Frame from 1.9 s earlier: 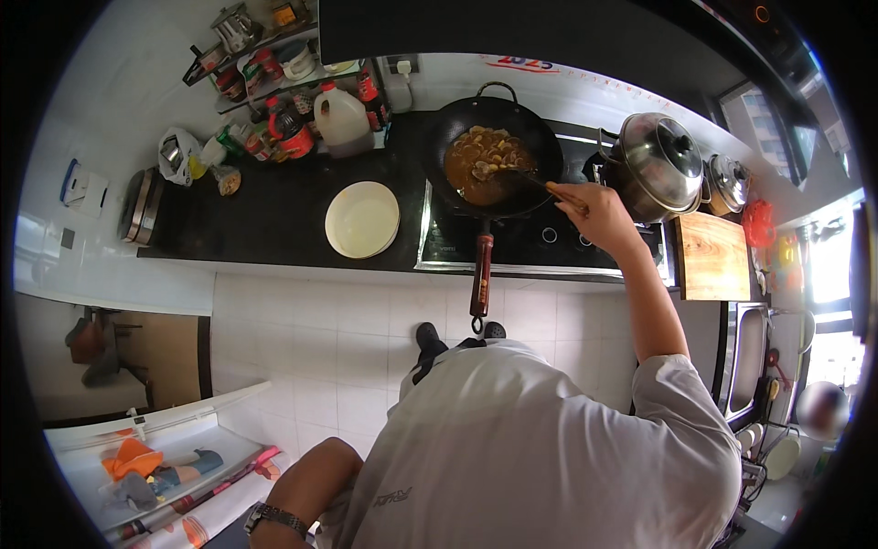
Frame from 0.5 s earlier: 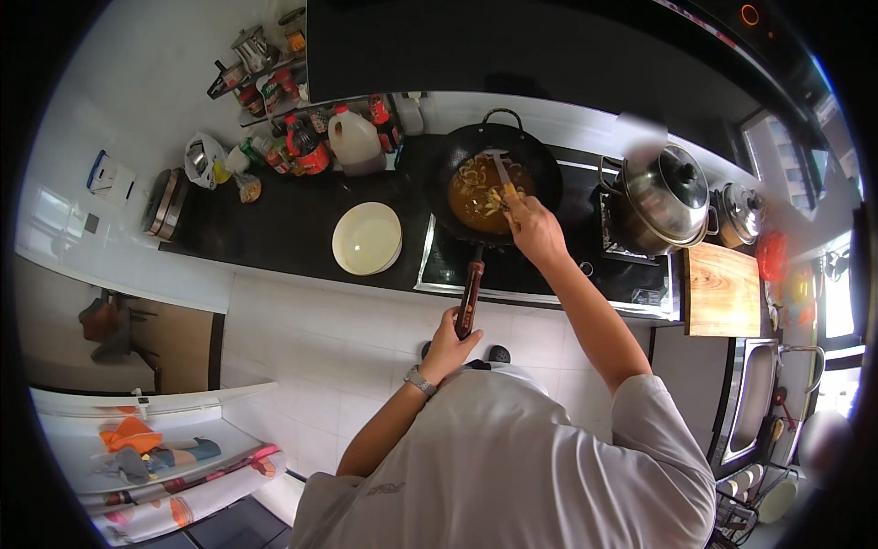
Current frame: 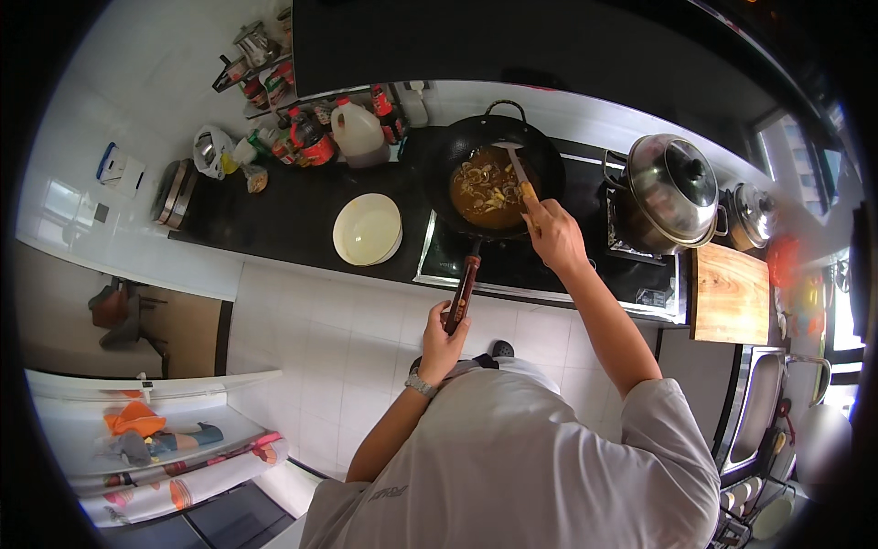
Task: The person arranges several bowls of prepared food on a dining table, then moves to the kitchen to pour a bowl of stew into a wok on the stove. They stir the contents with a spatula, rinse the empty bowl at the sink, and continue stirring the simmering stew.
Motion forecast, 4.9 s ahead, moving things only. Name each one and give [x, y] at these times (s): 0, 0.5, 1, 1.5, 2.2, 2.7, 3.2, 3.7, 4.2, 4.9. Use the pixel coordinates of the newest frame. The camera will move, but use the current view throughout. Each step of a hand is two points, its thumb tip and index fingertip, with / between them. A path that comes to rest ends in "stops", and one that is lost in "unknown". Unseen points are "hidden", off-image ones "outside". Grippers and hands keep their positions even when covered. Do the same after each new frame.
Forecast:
metal spatula with wooden handle: [521, 178] [524, 203] [515, 230] [500, 236] [528, 213] [547, 207] [512, 237] [503, 255] [501, 246] [519, 246]
left hand: [468, 321]/[450, 304] [472, 315]/[463, 305] [482, 323]/[474, 313] [485, 323]/[479, 315] [487, 324]/[480, 315] [490, 324]/[482, 311] [486, 325]/[480, 314] [479, 323]/[481, 316] stops
right hand: [529, 216]/[530, 198] [538, 234]/[539, 216] [535, 287]/[529, 273] [525, 287]/[517, 274] [573, 221]/[567, 228] [566, 259]/[570, 246] [529, 318]/[519, 306] [514, 330]/[502, 312] [512, 325]/[512, 313] [523, 305]/[536, 298]

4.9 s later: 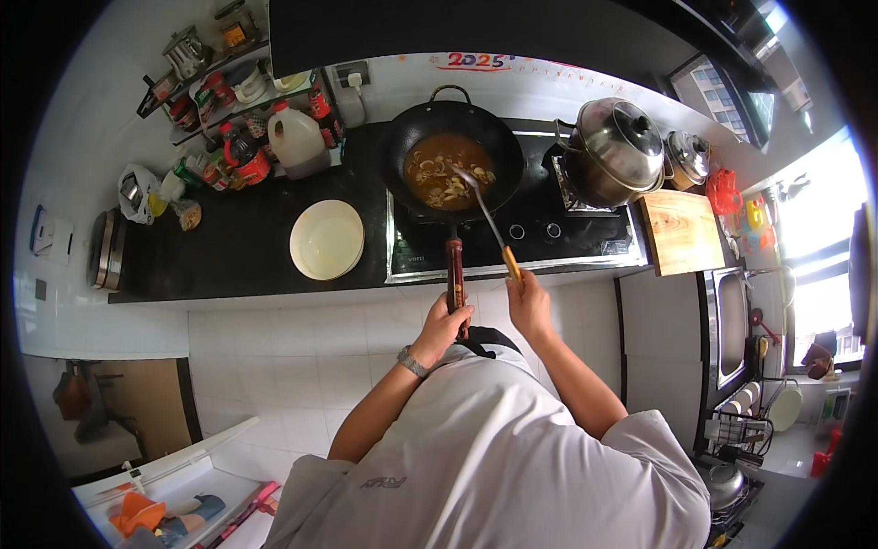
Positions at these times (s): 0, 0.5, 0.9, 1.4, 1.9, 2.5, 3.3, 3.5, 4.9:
metal spatula with wooden handle: [491, 224] [488, 205] [469, 211] [482, 195] [477, 199] [462, 206] [487, 195] [484, 203] [489, 204]
left hand: [471, 306]/[468, 299] [472, 304]/[470, 300] [473, 303]/[471, 300] [474, 303]/[470, 304] [474, 303]/[469, 304] [475, 302]/[471, 302] [474, 305]/[471, 301] [478, 312]/[472, 300] [464, 309]/[447, 293]
right hand: [510, 279]/[518, 270] [503, 242]/[509, 252] [503, 248]/[505, 259] [510, 233]/[514, 242] [497, 233]/[503, 237] [493, 242]/[499, 244] [506, 234]/[514, 239] [507, 243]/[514, 248] [512, 249]/[514, 251]

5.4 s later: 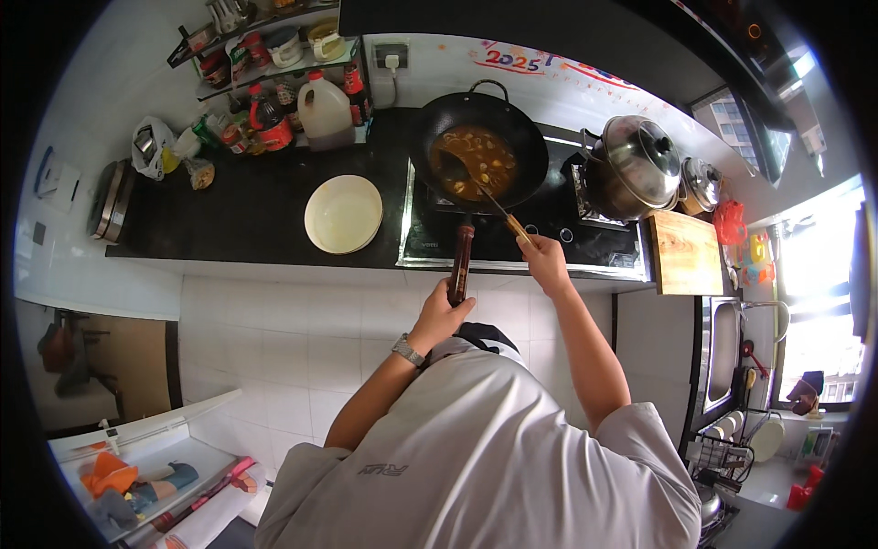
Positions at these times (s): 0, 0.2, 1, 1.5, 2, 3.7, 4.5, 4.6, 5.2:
metal spatula with wooden handle: [491, 199] [507, 188] [515, 189] [526, 192] [524, 179] [532, 173] [508, 193] [506, 194] [512, 184]
left hand: [471, 300]/[459, 285] [473, 301]/[460, 288] [475, 298]/[461, 284] [473, 299]/[461, 289] [472, 296]/[462, 291] [483, 293]/[456, 257] [475, 287]/[465, 269] stops
right hand: [519, 238]/[519, 251] [525, 232]/[524, 246] [535, 232]/[536, 237] [534, 226]/[537, 234] [534, 215]/[536, 220] [548, 209]/[552, 212] [543, 230]/[541, 214] [543, 231]/[541, 217] [537, 224]/[544, 219]

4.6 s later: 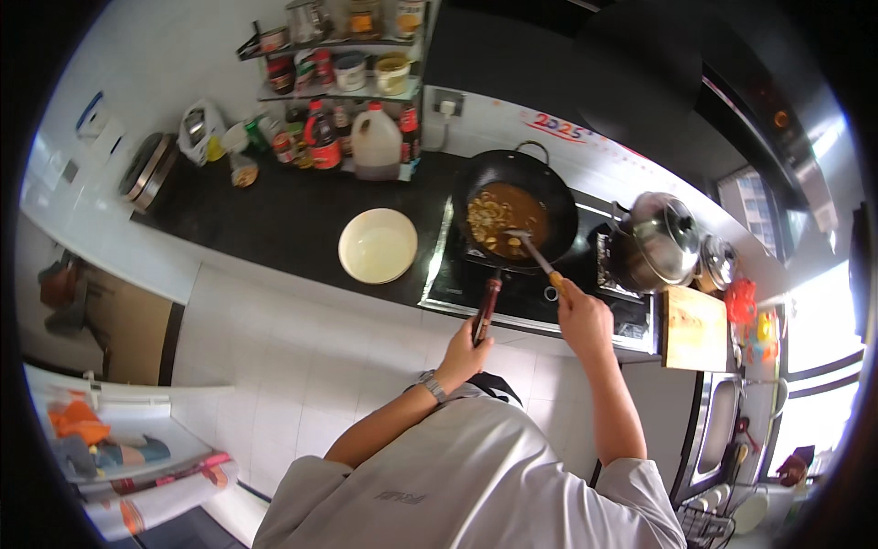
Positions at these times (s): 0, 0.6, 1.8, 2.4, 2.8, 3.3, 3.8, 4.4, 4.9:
metal spatula with wooden handle: [538, 257] [544, 247] [518, 251] [548, 253] [548, 264] [524, 273] [527, 268] [525, 270] [537, 273]
right hand: [565, 296]/[566, 282] [561, 289]/[568, 285] [549, 289]/[543, 302] [571, 302]/[567, 303] [570, 312]/[566, 315] [555, 317]/[550, 318] [556, 314]/[550, 316] [561, 316]/[561, 312] [577, 310]/[579, 302]

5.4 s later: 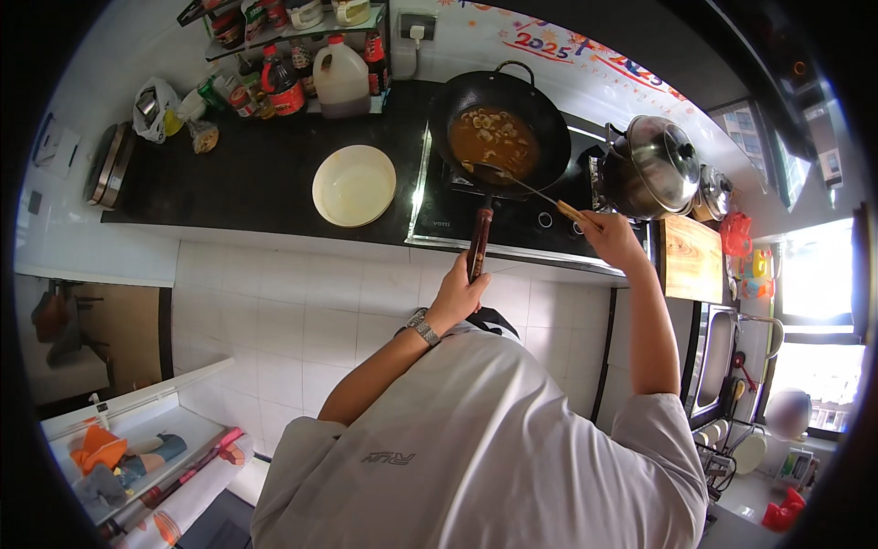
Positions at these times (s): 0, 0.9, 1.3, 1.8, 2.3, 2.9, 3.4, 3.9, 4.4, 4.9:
metal spatula with wooden handle: [535, 192] [532, 184] [529, 178] [529, 182] [534, 182] [535, 172] [527, 186] [527, 189] [520, 191] [561, 172]
right hand: [584, 223]/[581, 215] [573, 207]/[578, 214] [572, 201]/[579, 209] [566, 204]/[572, 210] [568, 207]/[568, 212] [568, 215]/[566, 212] [557, 230]/[556, 228] [561, 236]/[557, 235] [547, 229]/[547, 230] [589, 206]/[592, 201]

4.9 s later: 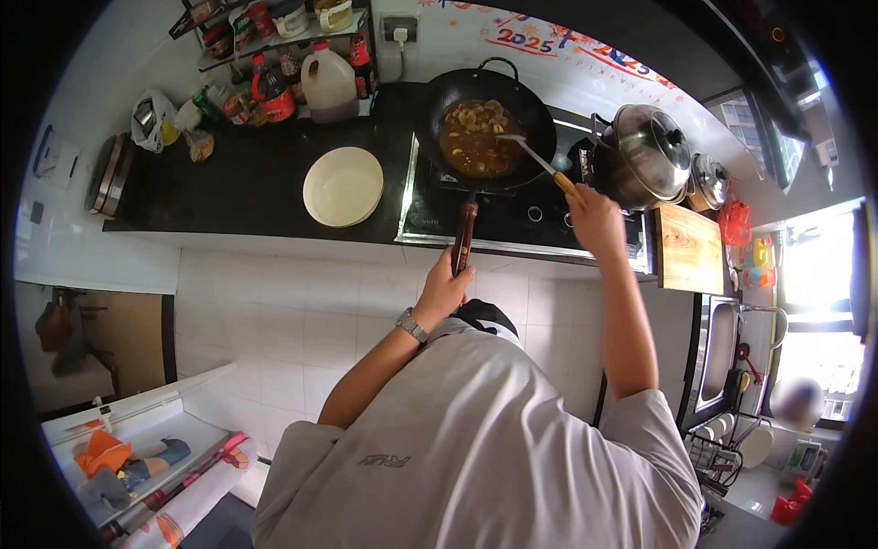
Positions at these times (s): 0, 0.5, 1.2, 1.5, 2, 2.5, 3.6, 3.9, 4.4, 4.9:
metal spatula with wooden handle: [543, 163] [534, 169] [555, 139] [529, 141] [511, 162] [506, 173] [520, 161] [508, 173] [523, 169] [527, 173]
right hand: [573, 195]/[577, 190] [563, 189]/[566, 188] [585, 160]/[580, 167] [553, 146]/[547, 158] [556, 187]/[557, 188] [550, 199]/[552, 199] [552, 193]/[545, 195] [556, 211]/[549, 212] [559, 213]/[555, 210] [558, 214]/[559, 213]

